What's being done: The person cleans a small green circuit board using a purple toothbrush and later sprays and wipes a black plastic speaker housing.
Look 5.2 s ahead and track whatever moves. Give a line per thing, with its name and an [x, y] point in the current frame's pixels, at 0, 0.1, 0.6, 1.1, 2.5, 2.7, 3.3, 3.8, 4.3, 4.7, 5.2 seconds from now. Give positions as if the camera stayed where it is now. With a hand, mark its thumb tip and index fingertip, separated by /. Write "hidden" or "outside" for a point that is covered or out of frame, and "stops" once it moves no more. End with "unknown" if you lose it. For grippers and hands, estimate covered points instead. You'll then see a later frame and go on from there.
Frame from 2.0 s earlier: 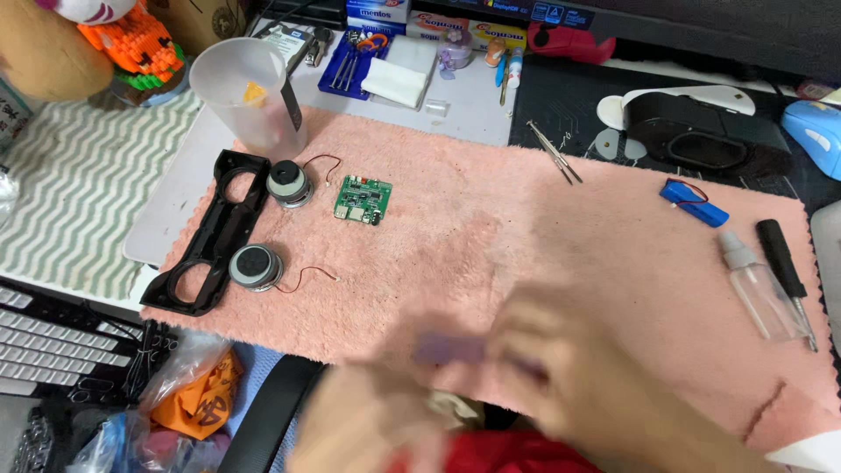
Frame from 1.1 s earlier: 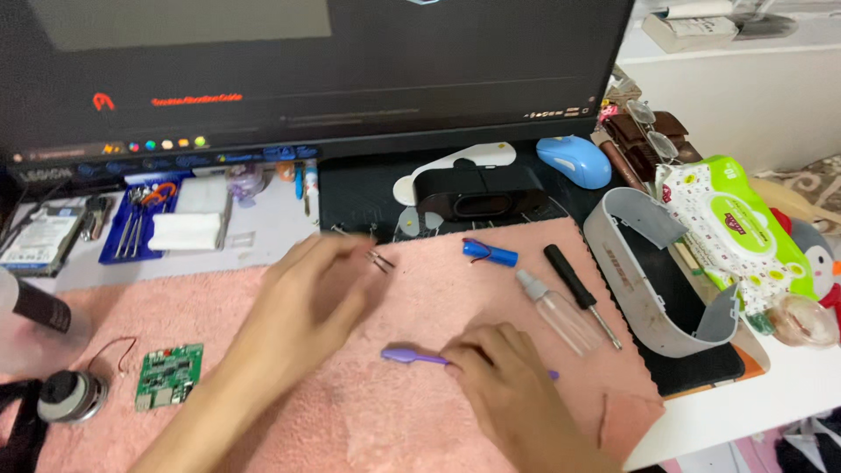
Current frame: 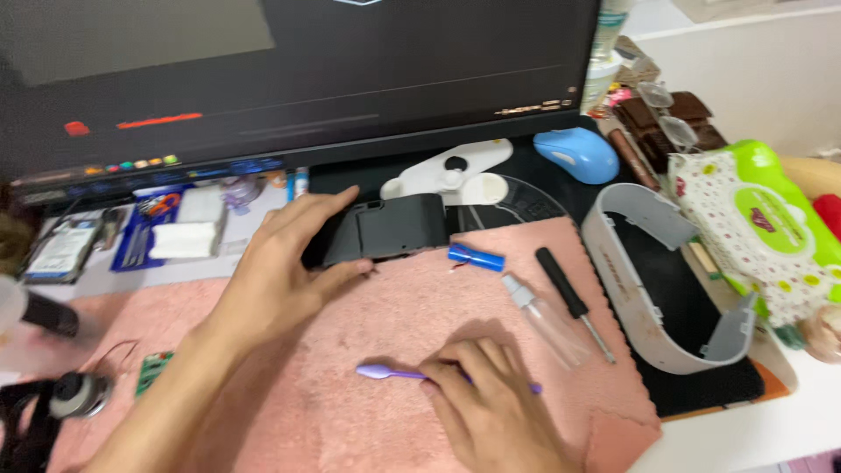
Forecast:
purple toothbrush: [447, 378] [436, 382] [328, 438] stops
black speaker housing with oval membrane: [378, 231] [345, 251] [274, 399] [247, 427] [297, 397] [294, 399] [271, 426] [272, 427] [244, 436] [251, 433] [256, 429]
small clear spray bottle: [547, 322] [547, 322] [547, 322] [529, 300] [470, 336] [470, 337] [467, 338] [469, 336] [467, 338] [465, 337] [468, 344]
left hand: [370, 270]/[358, 190] [331, 290]/[312, 213] [212, 411]/[306, 370] [158, 403]/[260, 393] [258, 434]/[257, 367] [252, 434]/[256, 366] [229, 400]/[255, 437] [228, 408]/[267, 405] [171, 450]/[207, 363] [183, 417]/[245, 393] [139, 400]/[251, 385]
right hand: [426, 388]/[420, 367] [422, 389]/[415, 368] [470, 351]/[460, 336] [512, 319]/[512, 272] [439, 331]/[450, 271] [437, 333]/[448, 272] [434, 333]/[445, 275] [436, 331]/[445, 276] [437, 334]/[444, 278] [433, 335]/[444, 276] [445, 339]/[452, 286]

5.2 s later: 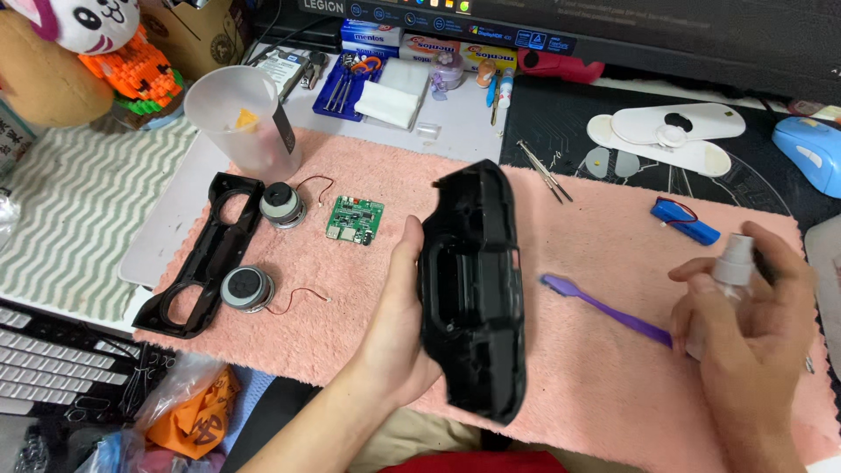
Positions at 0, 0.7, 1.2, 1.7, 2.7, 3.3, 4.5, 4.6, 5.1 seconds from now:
black speaker housing with oval membrane: [473, 292] [453, 255] [470, 225] [464, 247] [466, 247] [464, 246] [480, 261] [483, 265] [473, 265]
small clear spray bottle: [720, 294] [603, 376] [655, 334] [649, 329] [638, 341] [613, 332] [627, 344] [628, 344] [615, 337]
left hand: [411, 222]/[507, 249] [371, 232]/[441, 207] [406, 243]/[435, 219] [423, 259]/[435, 237] [429, 258]/[434, 240] [426, 258]/[431, 240] [434, 285]/[394, 207] [433, 283]/[411, 215] [397, 251]/[423, 236]
right hand: [700, 280]/[742, 230] [566, 376]/[569, 305] [639, 352]/[668, 259] [655, 315]/[642, 243] [680, 282]/[663, 284] [662, 298]/[612, 261] [592, 350]/[616, 253] [585, 348]/[610, 258] [581, 332]/[601, 273]

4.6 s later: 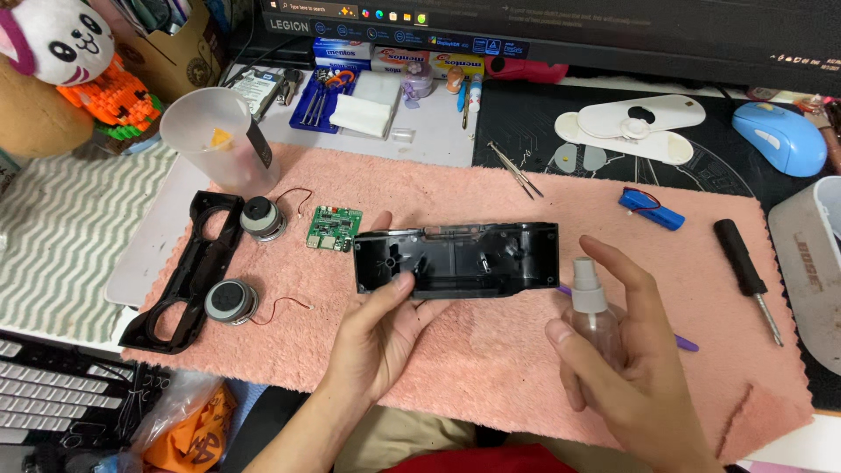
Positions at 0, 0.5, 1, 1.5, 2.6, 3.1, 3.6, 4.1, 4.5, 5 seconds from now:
small clear spray bottle: [594, 325] [587, 321] [578, 316] [562, 327] [432, 335] [536, 337] [570, 280] [577, 323] [465, 365] [588, 290]
left hand: [409, 280]/[387, 217] [374, 252]/[400, 237] [357, 248]/[409, 242] [361, 249]/[412, 241] [364, 252]/[411, 245] [386, 314]/[409, 247] [402, 341]/[404, 247] [342, 249]/[426, 235] [348, 274]/[425, 256] [346, 271]/[386, 264]
right hand: [555, 331]/[572, 244] [556, 319]/[570, 260] [551, 311]/[562, 259] [539, 324]/[538, 272] [434, 340]/[410, 281] [517, 338]/[513, 267] [545, 286]/[545, 228] [549, 320]/[564, 259] [449, 358]/[443, 315] [555, 283]/[581, 237]

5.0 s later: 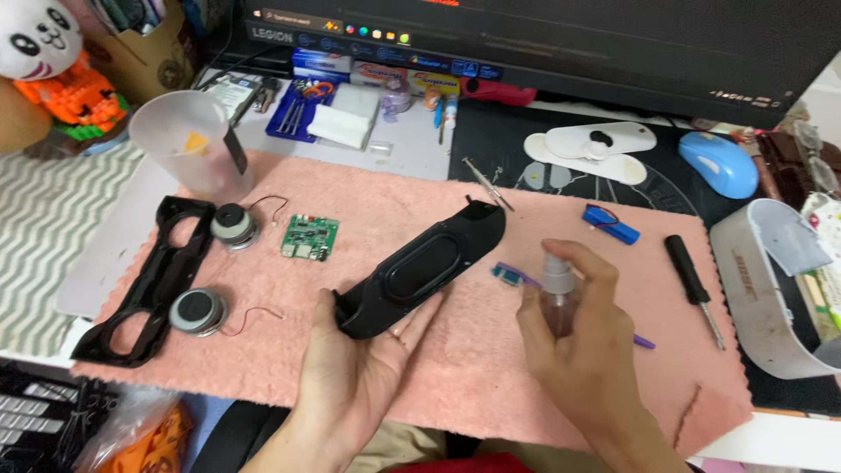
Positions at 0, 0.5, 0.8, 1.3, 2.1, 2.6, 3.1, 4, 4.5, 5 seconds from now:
purple toothbrush: [536, 285] [536, 285] [536, 285] [583, 302] [597, 303] [611, 331] [611, 331] [611, 331] [611, 331] [582, 324]
black speaker housing with oval membrane: [420, 268] [414, 265] [423, 262] [434, 269] [431, 268] [422, 265] [432, 268] [436, 283] [436, 277] [444, 267]
small clear spray bottle: [559, 302] [696, 214] [671, 227] [661, 240] [661, 240] [679, 226] [539, 329] [708, 184] [686, 164] [687, 165]
left hand: [324, 283]/[365, 277] [323, 258]/[383, 248] [333, 248]/[368, 253] [346, 266]/[366, 268] [345, 273]/[364, 284] [339, 265]/[380, 261] [336, 281]/[395, 260] [343, 270]/[389, 271] [349, 258]/[389, 260] [355, 260]/[400, 260]
right hand: [528, 296]/[552, 253] [665, 216]/[698, 183] [646, 227]/[689, 196] [579, 314]/[580, 304] [589, 318]/[595, 306] [669, 235]/[694, 188] [527, 335]/[526, 264] [692, 182]/[716, 185] [667, 163]/[708, 165] [583, 347]/[590, 311]

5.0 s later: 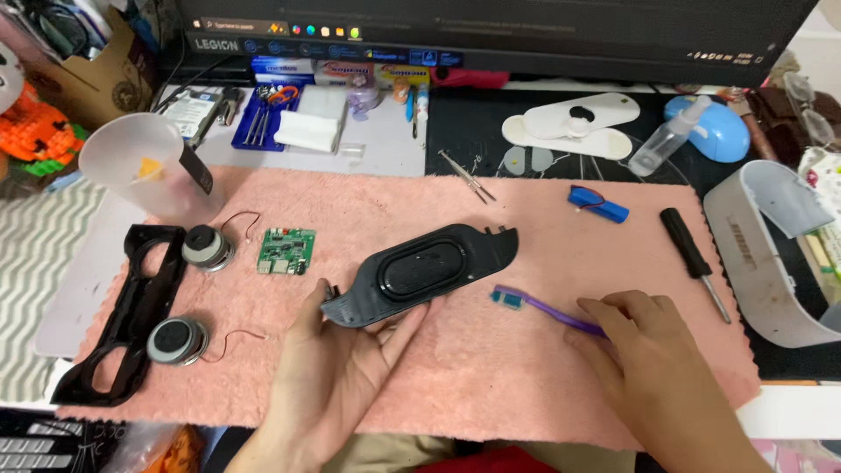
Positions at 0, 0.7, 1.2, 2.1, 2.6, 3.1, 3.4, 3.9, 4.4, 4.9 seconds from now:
purple toothbrush: [569, 321] [591, 298] [600, 306] [527, 311] [525, 306] [531, 298] [522, 297] [498, 331] [530, 302] [558, 291]
black speaker housing with oval membrane: [422, 273] [453, 333] [460, 331] [436, 288] [443, 292] [448, 295] stops
left hand: [327, 277]/[375, 271] [405, 381]/[379, 308] [412, 416]/[400, 322] [421, 363]/[381, 302] [421, 368]/[388, 311] [419, 369]/[390, 315] [423, 367]/[390, 316] [425, 370]/[396, 320] stops
right hand: [576, 339]/[581, 301] [596, 313]/[599, 301] [600, 317]/[596, 303] [539, 339]/[535, 339] [559, 346]/[542, 319] [542, 333]/[544, 328] [542, 355]/[530, 350] [510, 344]/[508, 338] [537, 320]/[534, 324] [557, 314]/[555, 320]

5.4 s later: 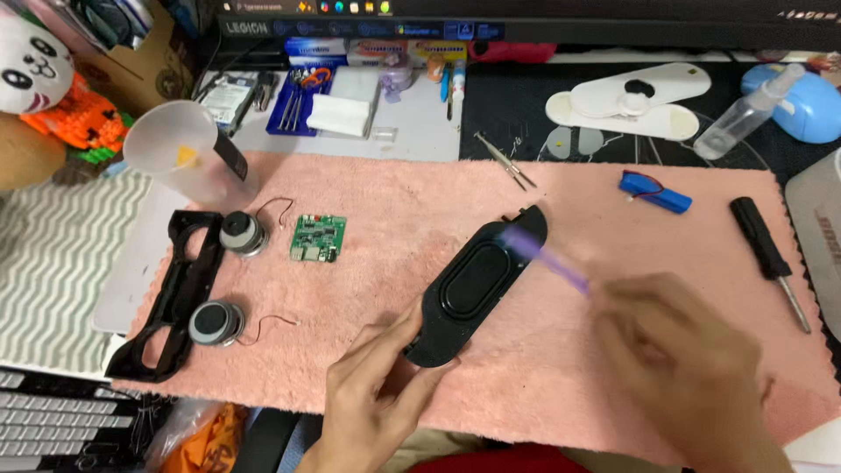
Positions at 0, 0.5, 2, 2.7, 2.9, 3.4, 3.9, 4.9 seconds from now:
purple toothbrush: [583, 286] [536, 317] [535, 345] [575, 278] [553, 305] [564, 273] [529, 306] [520, 311]
right hand: [589, 327]/[588, 320] [535, 400]/[550, 364] [570, 342]/[575, 361] [582, 324]/[589, 350] [568, 332]/[571, 335] [596, 275]/[566, 272] [569, 315]/[536, 305] [533, 331]/[527, 324]

